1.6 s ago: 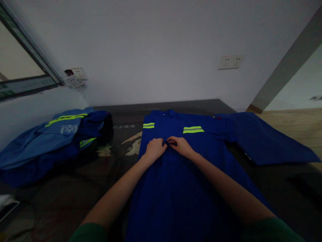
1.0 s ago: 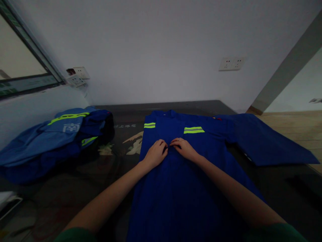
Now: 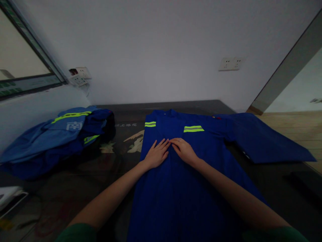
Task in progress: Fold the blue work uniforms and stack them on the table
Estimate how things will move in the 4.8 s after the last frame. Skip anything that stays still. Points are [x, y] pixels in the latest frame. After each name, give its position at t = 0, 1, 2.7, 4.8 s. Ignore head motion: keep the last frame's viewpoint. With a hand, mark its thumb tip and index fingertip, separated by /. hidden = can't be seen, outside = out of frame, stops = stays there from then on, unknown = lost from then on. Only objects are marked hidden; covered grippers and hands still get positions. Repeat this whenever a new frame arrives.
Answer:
blue work shirt with reflective stripes: [181, 170] [181, 170] hidden [167, 168]
left hand: [168, 153]/[172, 144] [155, 126]/[153, 121] [180, 140]/[179, 131] [160, 119]/[158, 109]
right hand: [173, 145]/[167, 141] [162, 157]/[163, 144] unknown

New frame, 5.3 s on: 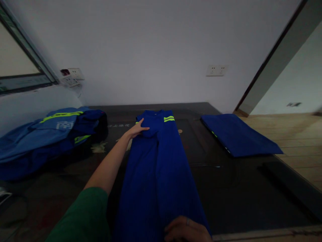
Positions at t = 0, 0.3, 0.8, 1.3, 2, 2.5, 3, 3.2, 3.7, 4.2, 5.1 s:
blue work shirt with reflective stripes: [158, 165] [157, 167] [159, 173] [158, 170] [157, 162] [158, 163] [158, 164] [157, 164] [156, 163] [157, 162] [156, 151]
left hand: [150, 128]/[144, 118] [147, 126]/[143, 118] [145, 135]/[146, 129] [141, 134]/[144, 130] [148, 134]/[155, 127] [148, 136]/[153, 133] [149, 135]/[154, 131] [150, 139]/[154, 135] [151, 142]/[155, 138] [150, 142]/[152, 140] [159, 128]/[158, 122]

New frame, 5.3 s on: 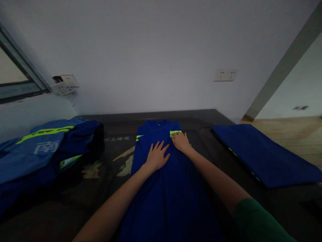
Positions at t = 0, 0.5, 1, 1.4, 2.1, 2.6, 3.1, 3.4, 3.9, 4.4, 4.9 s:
blue work shirt with reflective stripes: [162, 176] [162, 176] [162, 176] [162, 176] [163, 182] [165, 193] stops
left hand: [171, 155]/[170, 145] [167, 151]/[166, 143] [155, 143]/[154, 138] [155, 145]/[154, 138] [140, 147]/[144, 137] [167, 187]/[171, 172] [161, 192]/[170, 184] outside outside outside unknown
right hand: [171, 137]/[172, 134] [168, 127]/[173, 123] [158, 134]/[162, 129] [158, 132]/[160, 126] [144, 171]/[149, 155] [173, 167]/[167, 156] outside outside unknown

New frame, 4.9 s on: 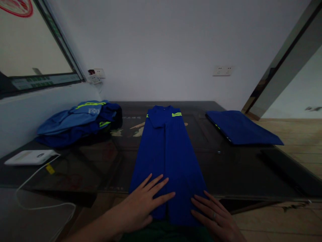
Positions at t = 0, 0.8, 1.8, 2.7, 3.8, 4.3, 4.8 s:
left hand: [148, 214]/[175, 195] [144, 213]/[165, 207] [158, 123]/[157, 121] [160, 130]/[162, 124] [162, 129]/[166, 129] [161, 132]/[163, 127] [162, 135]/[163, 128]
right hand: [203, 224]/[191, 212] [210, 216]/[196, 207] [163, 129]/[163, 125] [161, 132]/[162, 125] [166, 125]/[166, 125] [166, 131]/[162, 126] [162, 133]/[162, 126]

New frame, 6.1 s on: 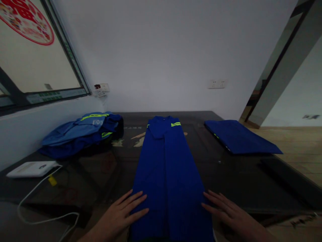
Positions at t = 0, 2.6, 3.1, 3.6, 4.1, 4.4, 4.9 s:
blue work shirt with reflective stripes: [166, 168] [168, 157] stops
left hand: [134, 217]/[149, 211] [151, 134]/[151, 135] [152, 134]/[151, 135] [148, 138]/[148, 133] [146, 138]/[147, 133] [143, 143]/[142, 140] [138, 171]/[139, 162]
right hand: [221, 218]/[202, 206] [182, 134]/[183, 131] [185, 136]/[186, 130] [173, 139]/[171, 135] [174, 141]/[172, 137] [191, 143]/[189, 140] [199, 178]/[195, 165]

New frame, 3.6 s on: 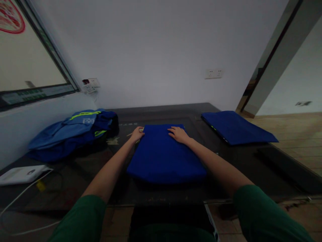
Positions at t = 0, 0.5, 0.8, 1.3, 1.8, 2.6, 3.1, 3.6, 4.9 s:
blue work shirt with reflective stripes: [165, 152] [163, 151] [163, 152] [163, 153] [165, 163] [165, 166] [164, 167] [166, 166] [166, 164]
left hand: [144, 134]/[143, 129] [142, 135]/[142, 129] [138, 140]/[137, 137] [133, 171]/[134, 160] [131, 192]/[132, 186] [143, 194]/[151, 183] [145, 194]/[145, 177] unknown
right hand: [170, 134]/[168, 130] [171, 136]/[169, 131] [189, 138]/[186, 135] [198, 174]/[193, 160] [203, 184]/[199, 176] [195, 190]/[189, 177] [185, 192]/[181, 174] [189, 141]/[186, 137] [186, 136]/[184, 132]

